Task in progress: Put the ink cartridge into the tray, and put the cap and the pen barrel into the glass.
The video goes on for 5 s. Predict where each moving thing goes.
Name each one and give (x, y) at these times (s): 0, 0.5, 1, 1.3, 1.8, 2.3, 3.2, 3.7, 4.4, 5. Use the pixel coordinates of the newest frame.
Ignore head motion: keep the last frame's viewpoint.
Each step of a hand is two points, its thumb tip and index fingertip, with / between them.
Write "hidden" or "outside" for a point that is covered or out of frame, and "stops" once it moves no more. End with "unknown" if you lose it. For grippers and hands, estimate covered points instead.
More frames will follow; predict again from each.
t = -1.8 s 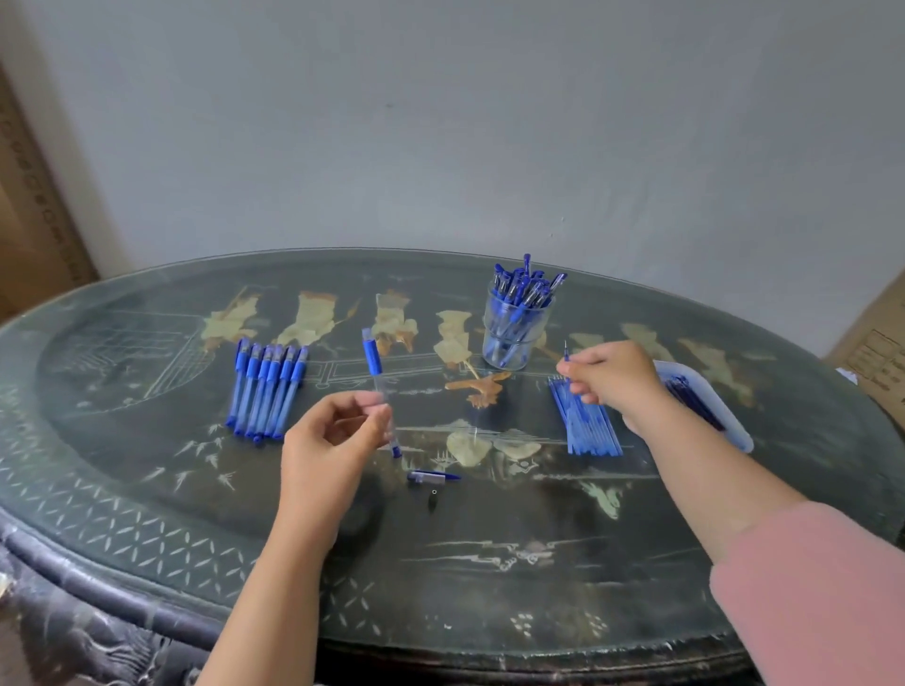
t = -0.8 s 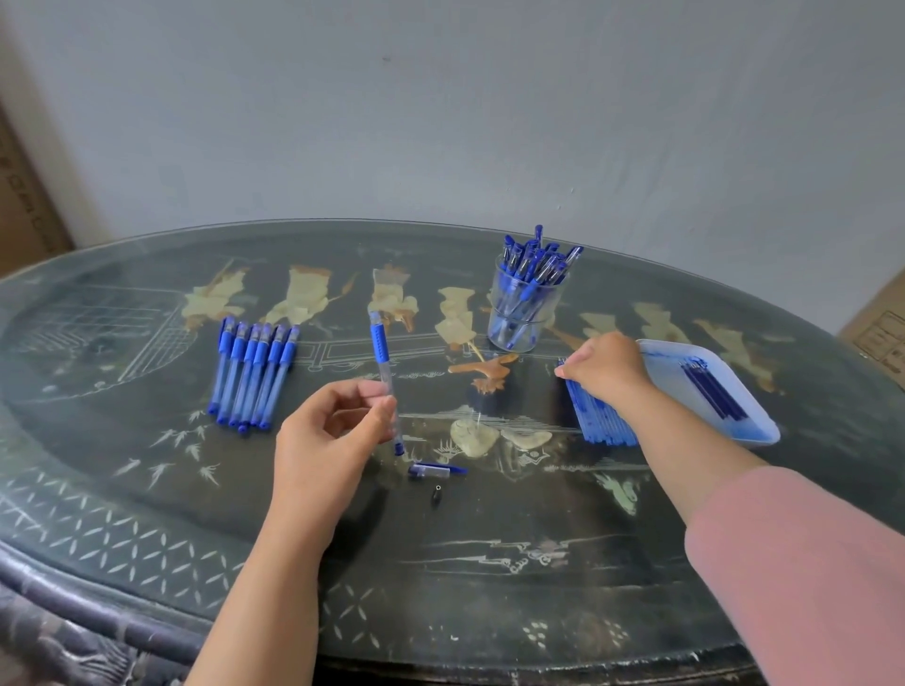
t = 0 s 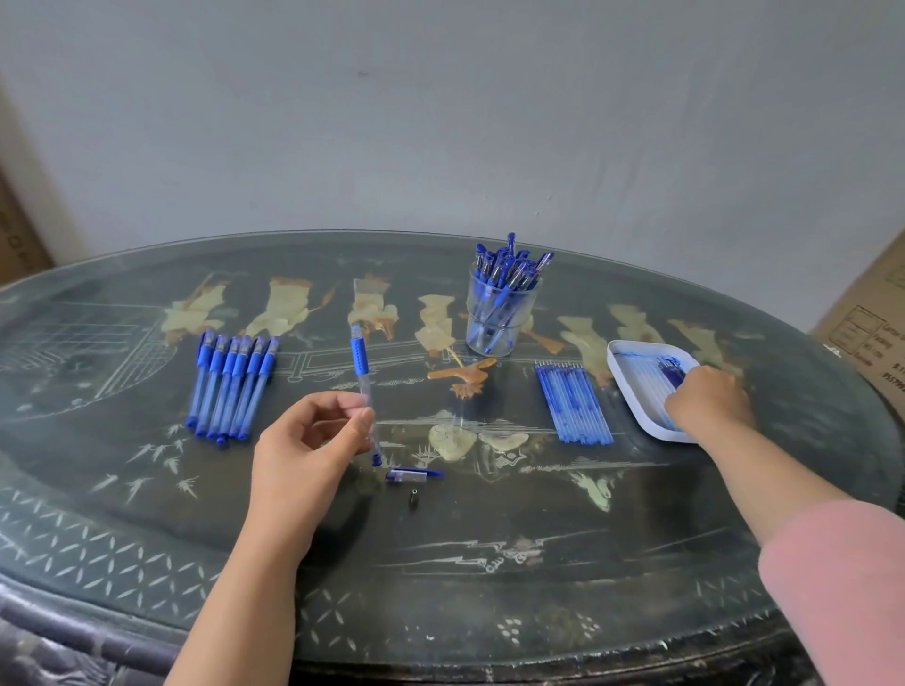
clear pen barrel with blue grip: (366, 393) (367, 394) (367, 395) (368, 395) (370, 396) (368, 398) (371, 405) (368, 399) (375, 411) (430, 461)
small metal pen tip cone: (413, 498) (413, 498) (413, 498) (413, 498) (413, 498) (413, 498) (413, 498) (413, 498) (437, 444) (462, 388)
dark blue full ink cartridge: hidden hidden (666, 381) (667, 383) (654, 337) (443, 283) (421, 263) (376, 309) (375, 398) (435, 448)
left hand: (366, 417)/(366, 407) (368, 418)/(368, 408) (367, 418)/(366, 408) (366, 418)/(365, 406) (369, 418)/(368, 408) (368, 422)/(368, 410) (369, 423)/(374, 412) (365, 421)/(370, 409) (373, 440)/(374, 427) (415, 492)/(424, 479)
right hand: (693, 407)/(693, 399) (693, 407)/(694, 399) (690, 408)/(691, 398) (689, 412)/(691, 400) (670, 356)/(651, 369) (438, 299)/(437, 284) (417, 279)/(409, 266) (371, 332)/(371, 335) (426, 475)/(436, 479) (469, 395)/(472, 389)

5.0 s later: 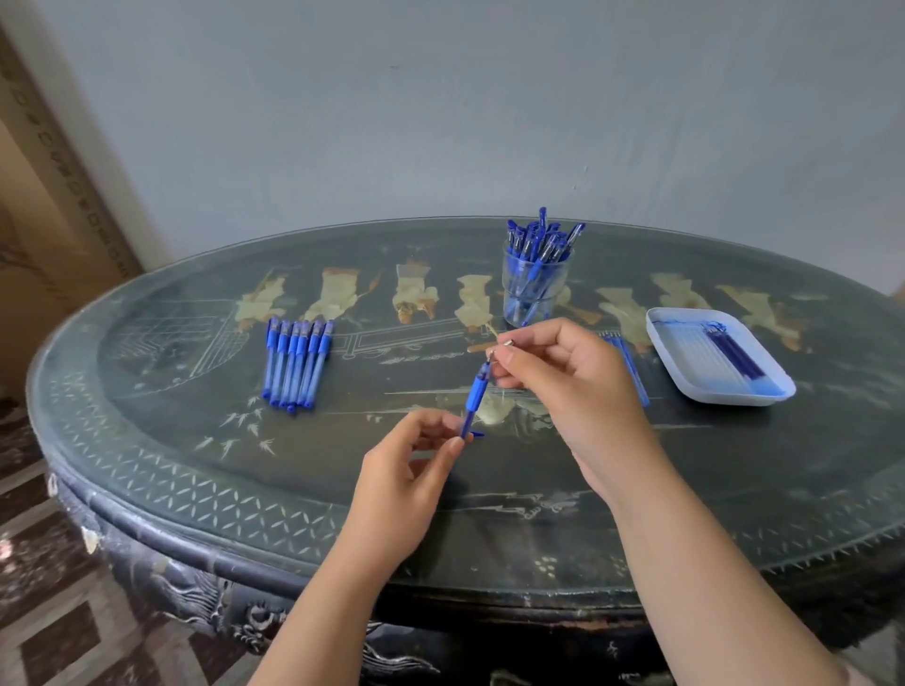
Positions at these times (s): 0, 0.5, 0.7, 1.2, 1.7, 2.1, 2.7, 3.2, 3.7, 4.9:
clear pen barrel with blue grip: (468, 419) (463, 420) (456, 413) (451, 411) (450, 406) (451, 410) (453, 414) (450, 409) (407, 385) (465, 408)
clear and blue pen cap: (465, 434) (465, 434) (465, 434) (465, 434) (465, 434) (465, 434) (465, 434) (465, 434) (455, 437) (491, 347)
small metal pen tip cone: (492, 351) (488, 349) (484, 347) (470, 347) (464, 342) (464, 352) (464, 347) (464, 343) (382, 317) hidden
dark blue full ink cartridge: (472, 407) (467, 407) (460, 405) (453, 404) (451, 399) (454, 403) (456, 407) (451, 402) (403, 375) (468, 400)
left hand: (456, 446)/(463, 434) (452, 440)/(460, 428) (445, 429)/(455, 419) (440, 427)/(448, 417) (439, 426)/(447, 416) (444, 428)/(448, 419) (441, 428)/(448, 420) (438, 430)/(445, 421) (407, 408)/(412, 397) (444, 439)/(455, 429)
right hand: (499, 356)/(501, 350) (483, 360)/(480, 352) (474, 358)/(478, 358) (454, 351)/(472, 351) (462, 351)/(446, 339) (458, 350)/(462, 329) (456, 357)/(464, 352) (464, 355)/(453, 353) (443, 440)/(432, 434) (488, 361)/(482, 359)

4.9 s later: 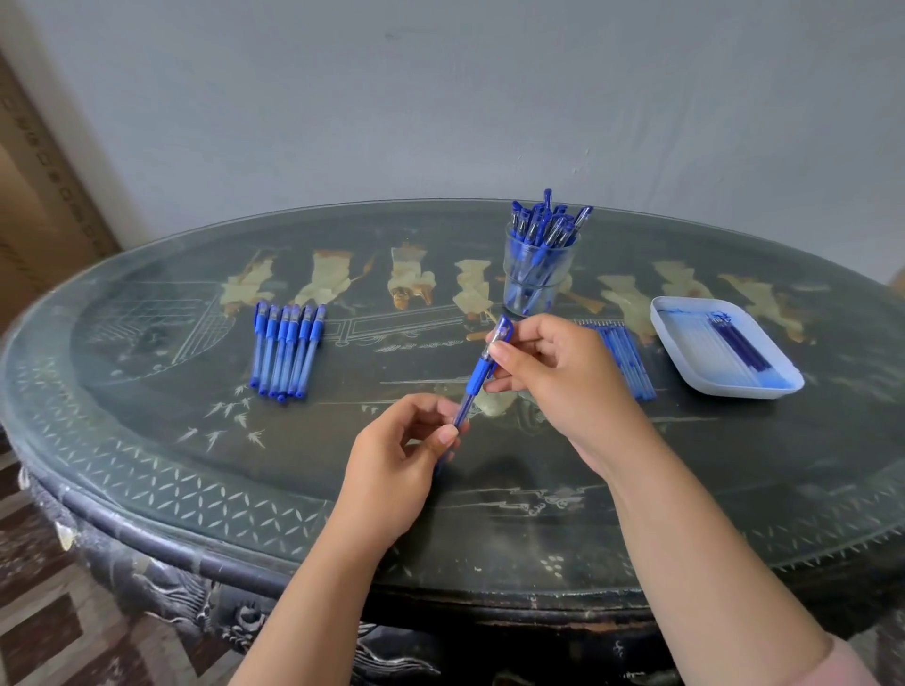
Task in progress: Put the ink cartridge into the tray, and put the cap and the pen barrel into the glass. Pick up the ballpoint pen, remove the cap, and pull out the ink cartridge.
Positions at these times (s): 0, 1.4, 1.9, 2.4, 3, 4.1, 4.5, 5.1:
clear pen barrel with blue grip: (468, 400) (542, 241) hidden hidden hidden hidden hidden hidden
clear pen barrel with blue grip: (310, 354) (310, 354) (310, 354) (310, 354) (318, 354) (562, 442) (563, 443) (594, 425)
clear and blue pen cap: (499, 337) (558, 184) hidden hidden hidden hidden hidden hidden
clear and blue pen cap: (320, 318) (320, 318) (320, 318) (320, 318) (311, 318) (494, 432) (496, 437) (470, 417)
left hand: (446, 433)/(457, 422) (371, 359)/(378, 350) (360, 356)/(369, 348) (197, 360)/(204, 345) (200, 368)/(196, 345) (500, 441)/(508, 430) (495, 440)/(505, 438) (469, 432)/(478, 422)
right hand: (494, 351)/(488, 349) (562, 185)/(568, 175) (578, 183)/(573, 172) (332, 337)/(331, 364) (315, 339)/(328, 347) (531, 436)/(521, 429) (537, 435)/(527, 441) (559, 423)/(551, 418)

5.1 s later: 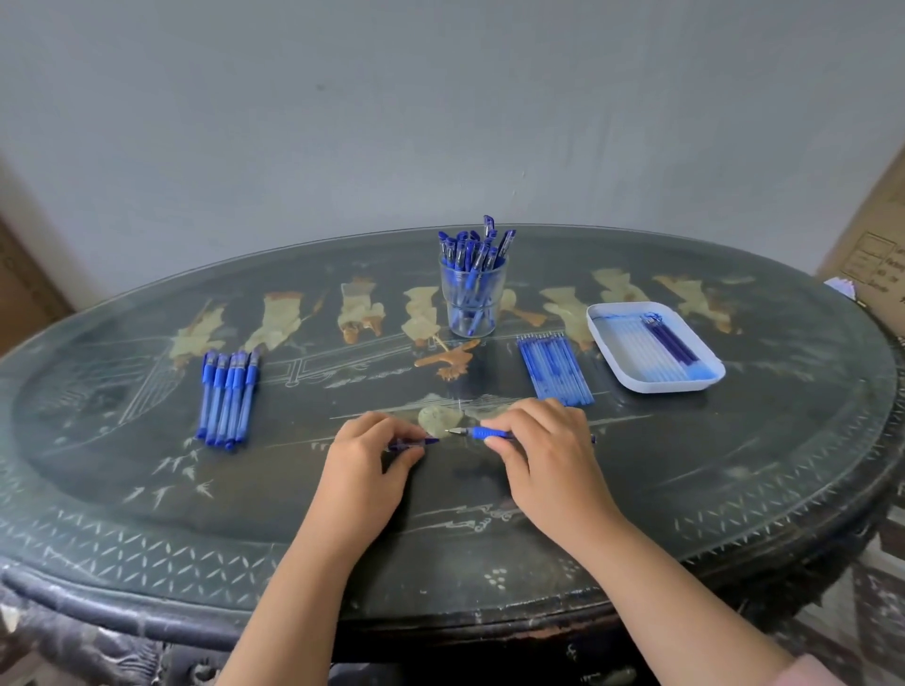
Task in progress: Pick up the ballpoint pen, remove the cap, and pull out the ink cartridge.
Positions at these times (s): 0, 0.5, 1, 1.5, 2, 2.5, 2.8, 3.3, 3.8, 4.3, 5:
clear pen barrel with blue grip: (529, 436) (527, 436) (502, 447) (493, 439) (492, 440) (493, 439) (493, 440) (496, 439) (505, 435) (507, 435) (503, 429)
small metal pen tip cone: (458, 431) (455, 432) (432, 448) (428, 434) (427, 435) (428, 431) (428, 435) (427, 435) hidden hidden hidden
left hand: (415, 457)/(422, 446) (434, 456)/(434, 419) (430, 438)/(424, 460) (435, 444)/(433, 420) (424, 436)/(424, 436) (428, 441)/(428, 414) (421, 437)/(423, 439) (419, 436)/(422, 440) (398, 436)/(411, 426) (422, 465)/(422, 453) (424, 456)/(416, 440)
right hand: (496, 438)/(491, 434) (488, 439)/(484, 435) (467, 448)/(464, 446) (462, 442)/(460, 431) (460, 442)/(458, 432) (462, 439)/(461, 430) (460, 440)/(458, 432) (461, 439)/(460, 431) (471, 432)/(470, 426) (474, 429)/(471, 425) (477, 421)/(471, 411)

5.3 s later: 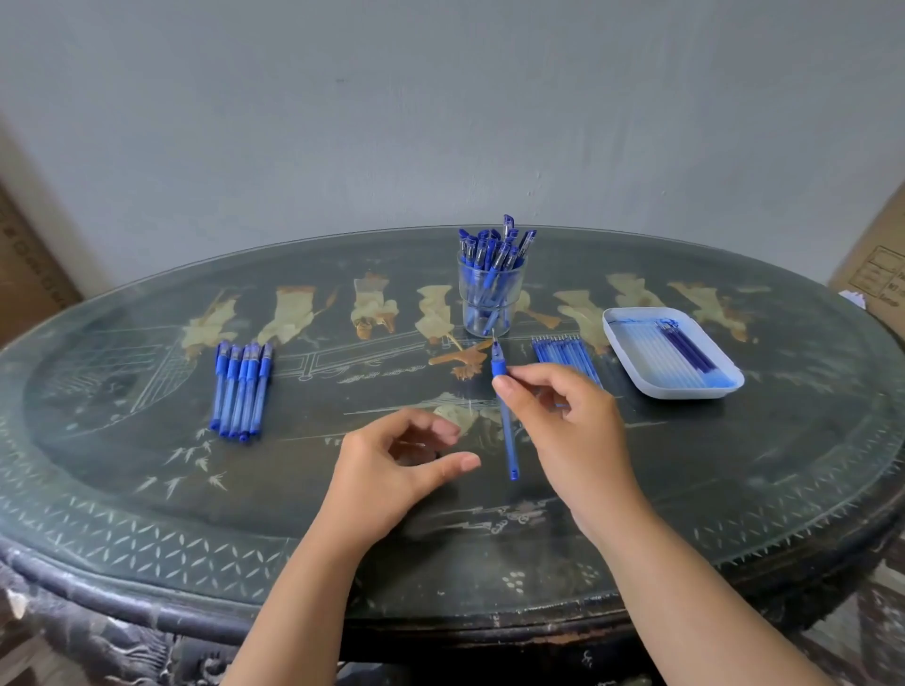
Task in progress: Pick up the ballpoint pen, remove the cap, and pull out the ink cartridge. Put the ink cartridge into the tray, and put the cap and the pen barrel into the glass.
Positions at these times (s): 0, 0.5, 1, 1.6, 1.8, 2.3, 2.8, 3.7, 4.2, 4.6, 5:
clear pen barrel with blue grip: (505, 410) (475, 427) (391, 393) (356, 381) (358, 383) (362, 384) (420, 379) (441, 397) (402, 393) (363, 415) (364, 415)
pale empty ink cartridge: (503, 402) (480, 410) (599, 244) (543, 366) (544, 371) (542, 375) stops
dark blue full ink cartridge: hidden hidden hidden hidden hidden hidden hidden (670, 346) (566, 278) (394, 272) (391, 287)
left hand: (479, 467)/(455, 440) (475, 454)/(469, 440) (396, 419)/(390, 400) (362, 397)/(354, 386) (364, 398)/(356, 386) (366, 399)/(359, 388) (424, 400)/(418, 387) (445, 417)/(440, 404) (405, 412)/(403, 397) (363, 436)/(363, 425) (365, 435)/(366, 424)
right hand: (497, 385)/(494, 379) (493, 362)/(484, 363) (630, 224)/(624, 198) (529, 348)/(536, 351) (532, 354)/(540, 352) (532, 356)/(539, 347) (667, 358)/(652, 365) (692, 367)/(703, 370) (556, 325)/(543, 311) (361, 322)/(358, 324) (371, 331)/(367, 334)

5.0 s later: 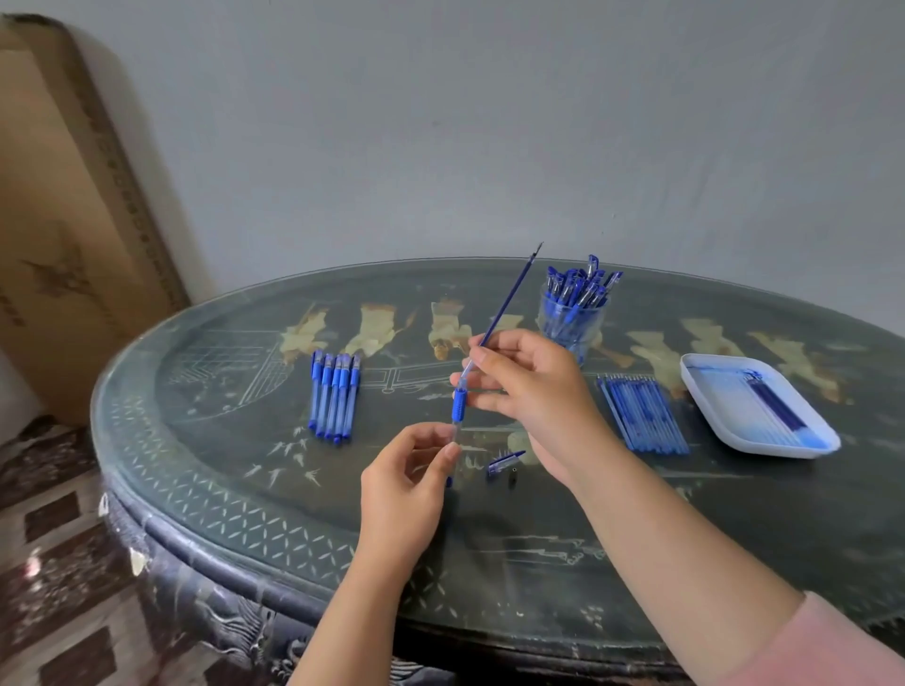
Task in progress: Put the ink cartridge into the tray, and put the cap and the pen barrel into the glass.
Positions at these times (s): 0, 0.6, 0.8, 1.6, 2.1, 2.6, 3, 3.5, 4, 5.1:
small metal pen tip cone: (512, 478) (512, 478) (511, 477) (483, 351) (475, 379) stops
dark blue full ink cartridge: (496, 317) (460, 370) (456, 418) (465, 422) stops
right hand: (474, 355)/(470, 357) (473, 388)/(470, 383) (506, 470)/(527, 456) (475, 358)/(482, 357) (454, 393)/(479, 374) (458, 378)/(464, 359) (464, 386)/(459, 374) (459, 384)/(471, 360) (478, 386)/(456, 375) (471, 387)/(458, 382)

